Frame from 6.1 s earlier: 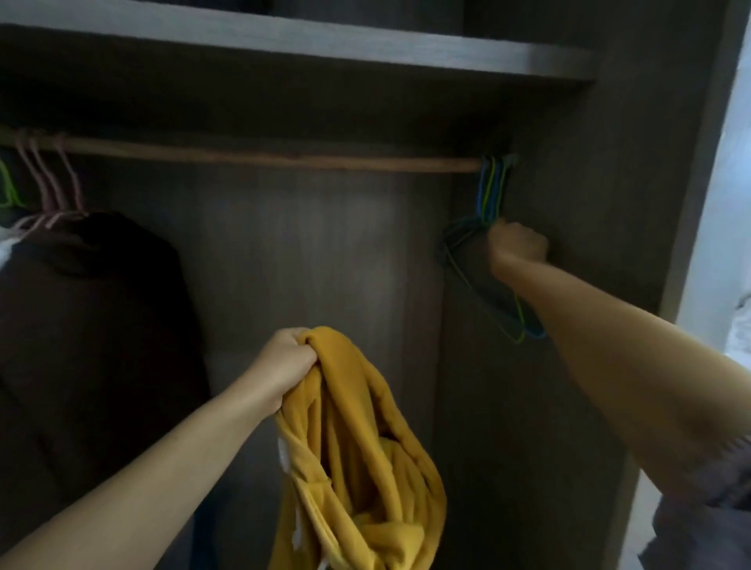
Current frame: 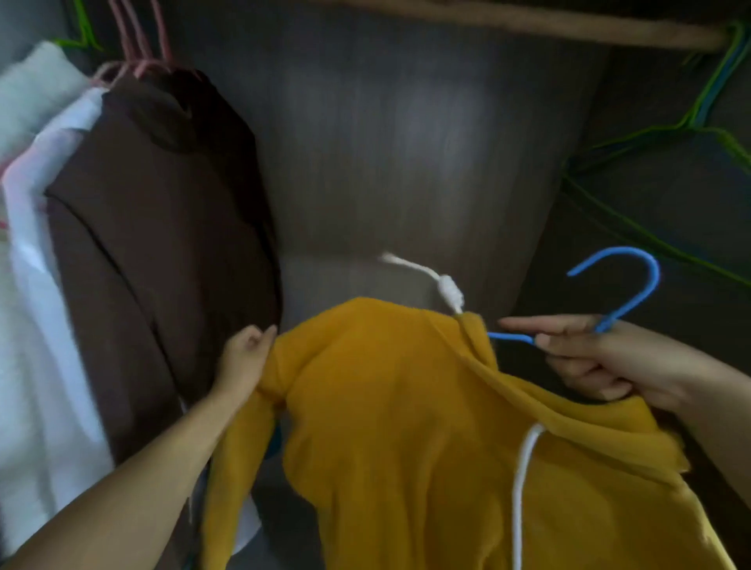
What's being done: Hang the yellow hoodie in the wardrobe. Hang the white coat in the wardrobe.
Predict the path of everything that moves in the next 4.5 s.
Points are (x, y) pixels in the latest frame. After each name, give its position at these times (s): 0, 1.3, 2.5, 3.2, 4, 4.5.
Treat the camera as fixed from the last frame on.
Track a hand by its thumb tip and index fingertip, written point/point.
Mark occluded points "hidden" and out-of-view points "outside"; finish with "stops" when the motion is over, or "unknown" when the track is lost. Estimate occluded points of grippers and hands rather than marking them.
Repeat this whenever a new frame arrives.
yellow hoodie: (446, 458) (338, 314) (204, 306) hidden hidden hidden
blue hanger: (601, 331) (294, 164) (137, 45) hidden hidden hidden
left hand: (277, 325)/(271, 349) (305, 200)/(309, 220) (220, 157)/(225, 124) outside outside outside
right hand: (544, 320)/(509, 306) (279, 171)/(273, 179) (294, 156)/(297, 126) outside outside outside

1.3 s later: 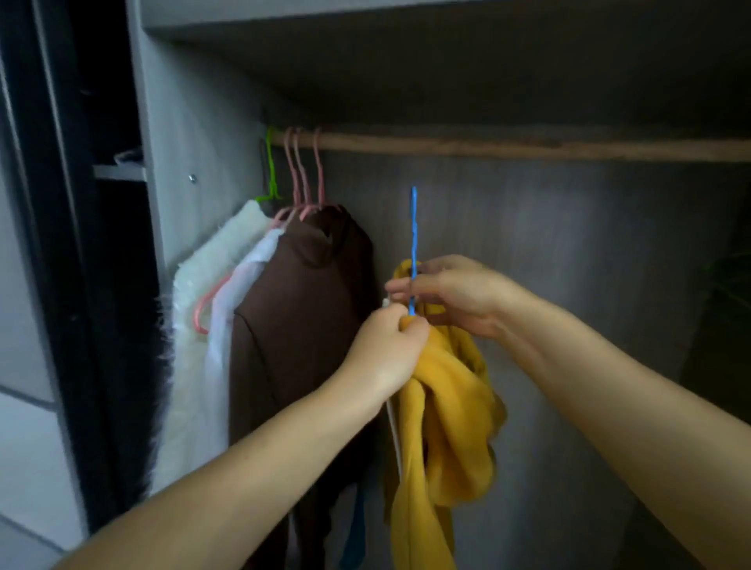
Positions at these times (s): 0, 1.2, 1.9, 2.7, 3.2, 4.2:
yellow hoodie: (440, 423) (332, 403) hidden hidden hidden hidden
blue hanger: (413, 288) (314, 204) stops
left hand: (420, 319)/(422, 336) (351, 277)/(358, 251) unknown
right hand: (399, 292)/(393, 296) (409, 272)/(413, 246) unknown

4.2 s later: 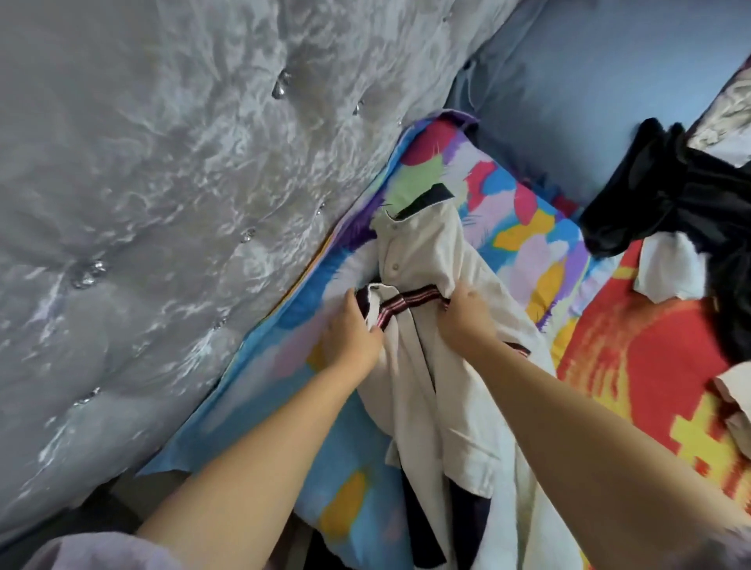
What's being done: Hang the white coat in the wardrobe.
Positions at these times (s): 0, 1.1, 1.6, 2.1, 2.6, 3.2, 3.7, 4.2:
white coat with navy collar: (446, 388) outside outside hidden hidden hidden hidden hidden
left hand: (371, 325)/(350, 289) outside unknown
right hand: (443, 301)/(455, 287) outside unknown

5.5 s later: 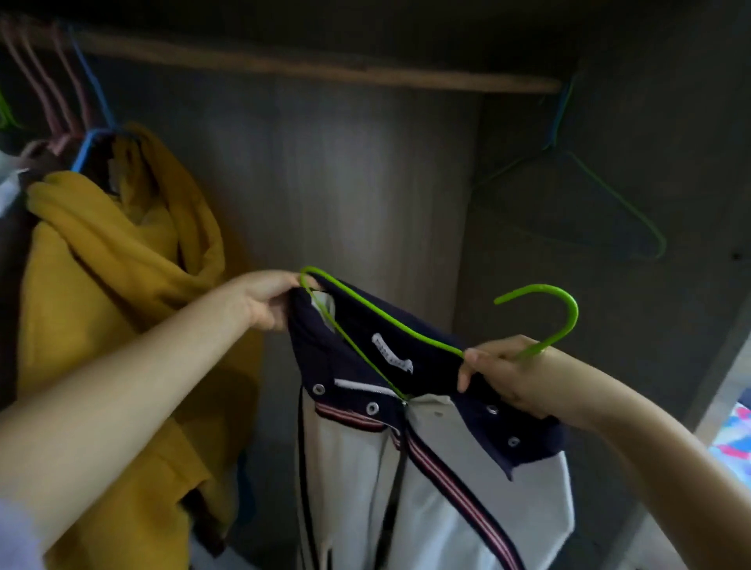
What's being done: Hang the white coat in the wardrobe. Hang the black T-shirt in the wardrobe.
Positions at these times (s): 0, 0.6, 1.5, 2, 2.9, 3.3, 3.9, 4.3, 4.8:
white coat with navy collar: (422, 482) (480, 502) (218, 298) (189, 304) hidden hidden hidden hidden hidden
green hanger: (469, 358) (506, 362) (182, 94) (121, 144) hidden hidden hidden hidden hidden
left hand: (313, 292)/(323, 297) (421, 332)/(422, 327) (188, 142)/(181, 134) (90, 182)/(96, 159) outside unknown
right hand: (462, 346)/(460, 386) (477, 366)/(479, 380) (151, 86)/(164, 104) (86, 145)/(92, 151) outside unknown

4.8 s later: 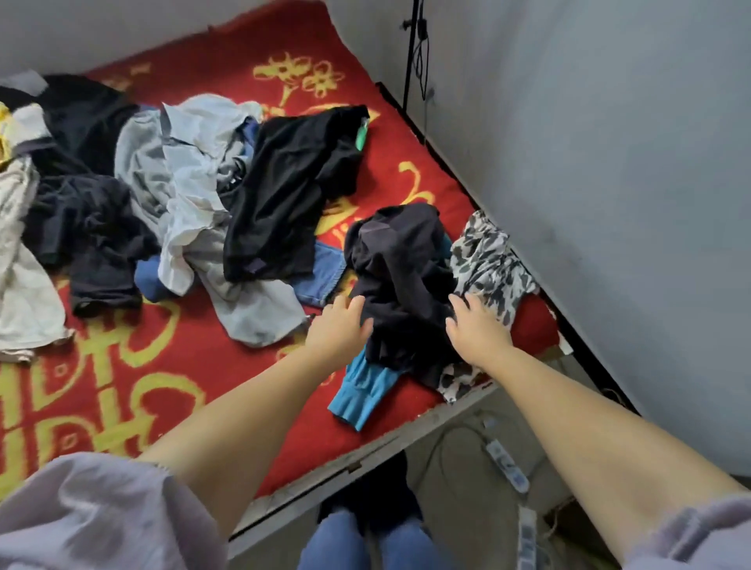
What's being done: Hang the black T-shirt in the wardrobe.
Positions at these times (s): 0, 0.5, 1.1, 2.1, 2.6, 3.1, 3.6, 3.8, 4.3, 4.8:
black T-shirt with blue sleeves: (399, 294) (399, 278) (365, 257) hidden hidden hidden hidden hidden hidden hidden
left hand: (370, 317)/(360, 297) (399, 295)/(366, 278) (342, 214)/(342, 199) unknown
right hand: (448, 316)/(453, 292) (402, 315)/(416, 296) (362, 240)/(378, 229) unknown

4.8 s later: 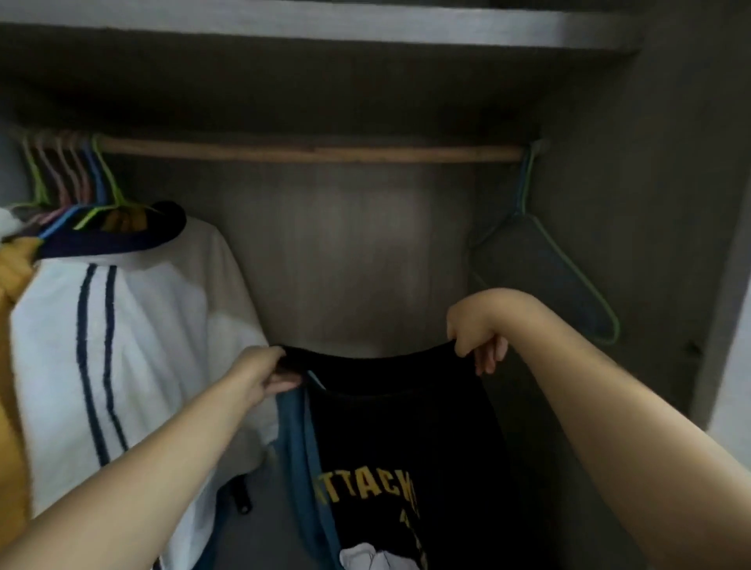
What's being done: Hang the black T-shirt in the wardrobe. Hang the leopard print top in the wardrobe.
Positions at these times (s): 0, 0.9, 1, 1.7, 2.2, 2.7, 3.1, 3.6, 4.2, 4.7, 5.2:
black T-shirt with blue sleeves: (393, 470) (304, 406) (299, 420) (298, 449) (315, 479) (205, 355) (146, 334) (130, 356) (206, 405) hidden hidden
blue hanger: (518, 229) (503, 221) (470, 292) (355, 358) (350, 368) (257, 225) (157, 190) (125, 206) hidden hidden hidden
left hand: (284, 358)/(293, 360) (337, 300)/(337, 311) (340, 305)/(339, 315) (319, 288)/(316, 290) (317, 336)/(315, 336) (268, 261)/(284, 289) (156, 233)/(160, 229) (112, 267)/(115, 225) (505, 437)/(522, 430) unknown
right hand: (458, 351)/(462, 358) (505, 238)/(512, 243) (486, 265)/(481, 281) (374, 343)/(360, 336) (353, 354)/(335, 358) (252, 227)/(255, 207) (148, 178)/(165, 177) (129, 219)/(150, 220) (545, 480)/(538, 454) unknown

